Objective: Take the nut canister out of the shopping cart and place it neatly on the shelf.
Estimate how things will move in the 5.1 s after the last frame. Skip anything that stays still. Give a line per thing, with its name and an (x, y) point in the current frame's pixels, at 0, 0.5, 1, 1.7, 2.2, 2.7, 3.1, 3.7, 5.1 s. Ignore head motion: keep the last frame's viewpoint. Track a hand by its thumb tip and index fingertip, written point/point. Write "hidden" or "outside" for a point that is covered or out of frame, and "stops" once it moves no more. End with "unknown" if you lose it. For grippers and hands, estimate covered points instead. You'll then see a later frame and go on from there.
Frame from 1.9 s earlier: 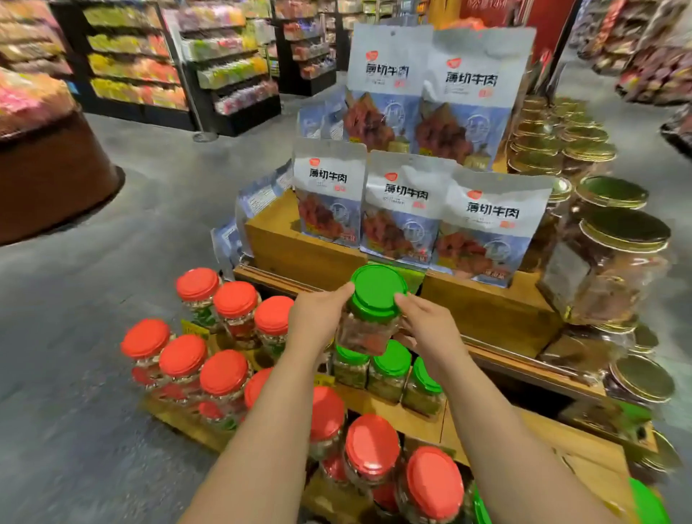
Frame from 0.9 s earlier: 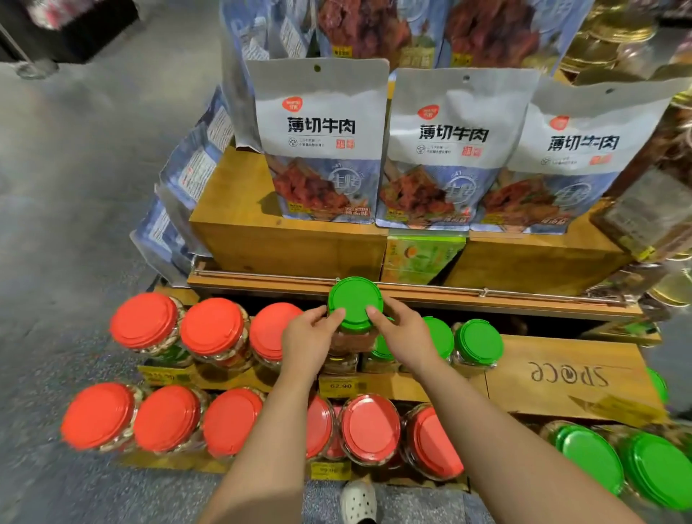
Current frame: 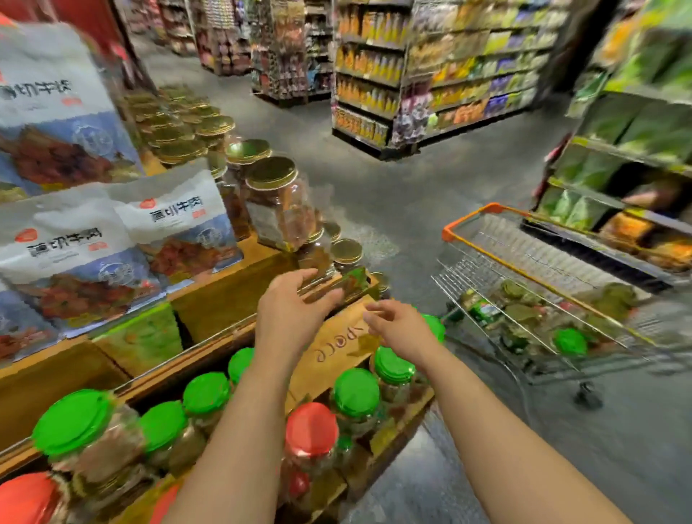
gold-lidded nut jar with dark label: hidden (508, 289) (508, 289) (508, 289) (506, 293) (514, 249) (516, 195) (421, 230) (163, 394)
left hand: (340, 287)/(317, 267) (640, 282)/(605, 254) (578, 233)/(554, 218) (515, 278)/(504, 268) (496, 289)/(495, 286) (511, 255)/(498, 245) (513, 202)/(490, 187) (412, 232)/(379, 224) (161, 419)/(121, 408)
right hand: (364, 318)/(364, 310) (650, 306)/(647, 301) (617, 255)/(620, 249) (533, 284)/(533, 280) (512, 297)/(511, 292) (522, 254)/(520, 247) (528, 201)/(518, 197) (449, 219)/(426, 222) (168, 409)/(182, 378)

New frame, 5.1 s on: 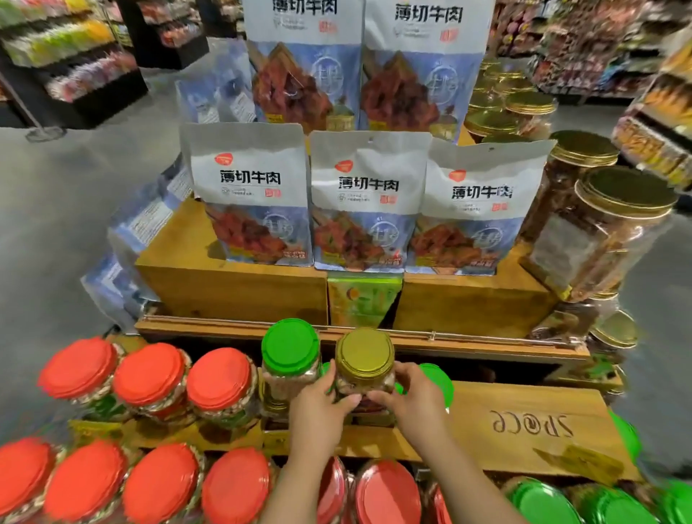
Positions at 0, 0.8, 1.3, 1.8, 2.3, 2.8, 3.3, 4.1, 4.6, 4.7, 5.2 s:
left hand: (357, 400)/(330, 358) (358, 404)/(339, 388) outside unknown
right hand: (368, 395)/(388, 368) (376, 410)/(407, 368) outside unknown

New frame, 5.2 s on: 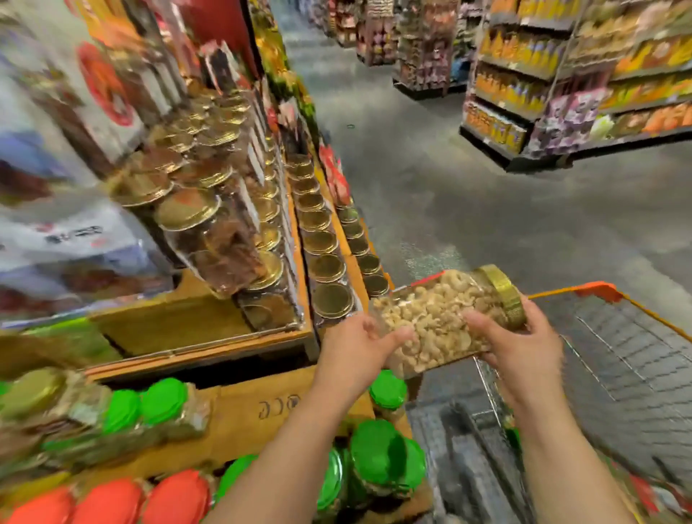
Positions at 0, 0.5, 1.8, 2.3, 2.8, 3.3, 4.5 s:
cashew jar with yellow lid: (447, 319) (219, 338) (220, 391) (215, 396) stops
nut jar with yellow lid: (580, 495) (580, 495) (580, 495) (580, 495) (580, 495) (584, 495) (609, 466)
left hand: (404, 326)/(371, 334) (201, 321)/(168, 303) (217, 398)/(206, 375) (351, 348)/(348, 326) (568, 385)/(552, 363) (643, 461)/(611, 440) (639, 442)/(607, 426)
right hand: (451, 318)/(478, 286) (213, 348)/(225, 285) (221, 412)/(241, 360) (374, 378)/(396, 355) (673, 429)/(684, 418) (639, 517)/(645, 521) (639, 443)/(634, 451)

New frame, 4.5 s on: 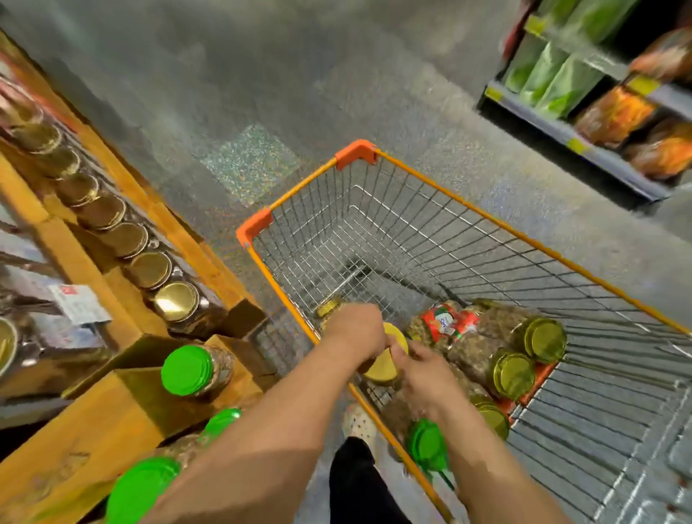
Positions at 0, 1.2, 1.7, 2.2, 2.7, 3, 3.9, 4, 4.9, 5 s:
nut jar with yellow lid: (384, 354) outside outside outside outside outside stops
large nut jar with gold lid: (483, 414) hidden hidden hidden hidden hidden (476, 415) (477, 412) (477, 397) (464, 379)
left hand: (390, 339)/(367, 331) outside outside outside outside outside (449, 411)/(468, 360) (444, 401)/(471, 364) (446, 410)/(454, 354) (440, 410)/(438, 343)
right hand: (390, 342)/(393, 341) outside outside outside outside outside (492, 432)/(521, 431) (484, 432)/(512, 439) (468, 433)/(506, 389) (458, 434)/(500, 368)

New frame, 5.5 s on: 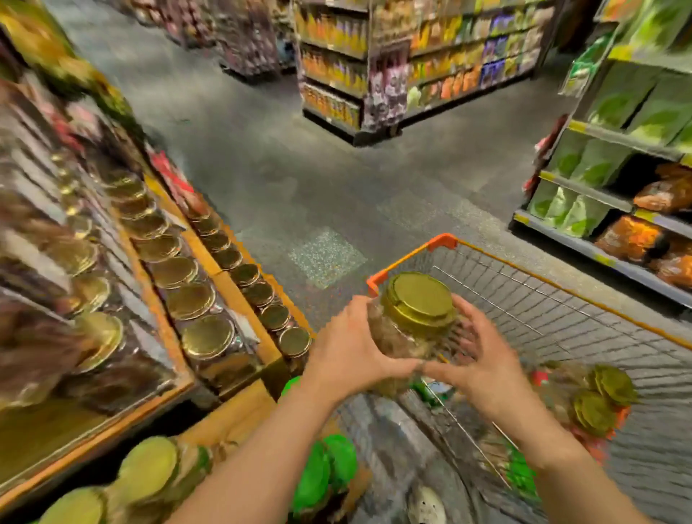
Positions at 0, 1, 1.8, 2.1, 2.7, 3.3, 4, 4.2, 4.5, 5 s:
large nut jar with gold lid: (413, 322) outside outside outside outside stops
left hand: (414, 370)/(366, 305) outside outside outside outside outside/(218, 484) (601, 424)/(583, 373) (575, 391)/(574, 356) (567, 403)/(577, 373) (576, 416)/(586, 386)
right hand: (408, 381)/(430, 303) outside outside outside outside outside (641, 470)/(655, 462) (604, 425)/(617, 428) (583, 416)/(597, 418) (573, 424)/(590, 422)

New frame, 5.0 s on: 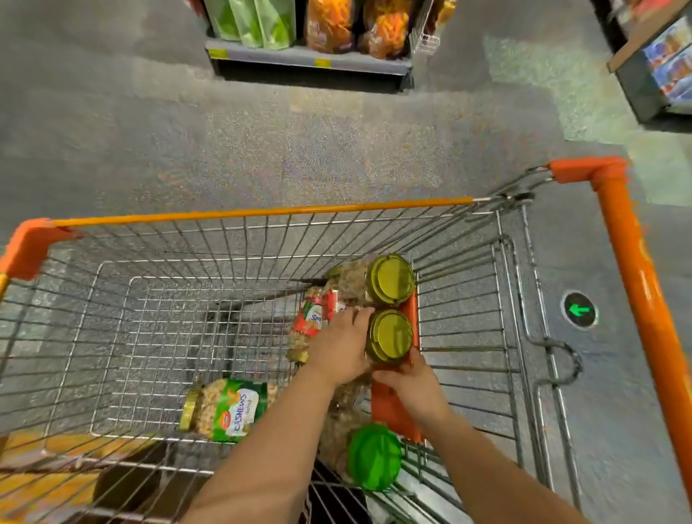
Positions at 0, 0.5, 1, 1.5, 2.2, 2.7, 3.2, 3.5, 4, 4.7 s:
large nut jar with gold lid: (381, 337) (389, 456) hidden hidden hidden hidden hidden hidden hidden hidden
left hand: (375, 360)/(366, 306) (429, 492)/(311, 377) unknown
right hand: (377, 384)/(389, 351) (425, 501)/(419, 397) unknown

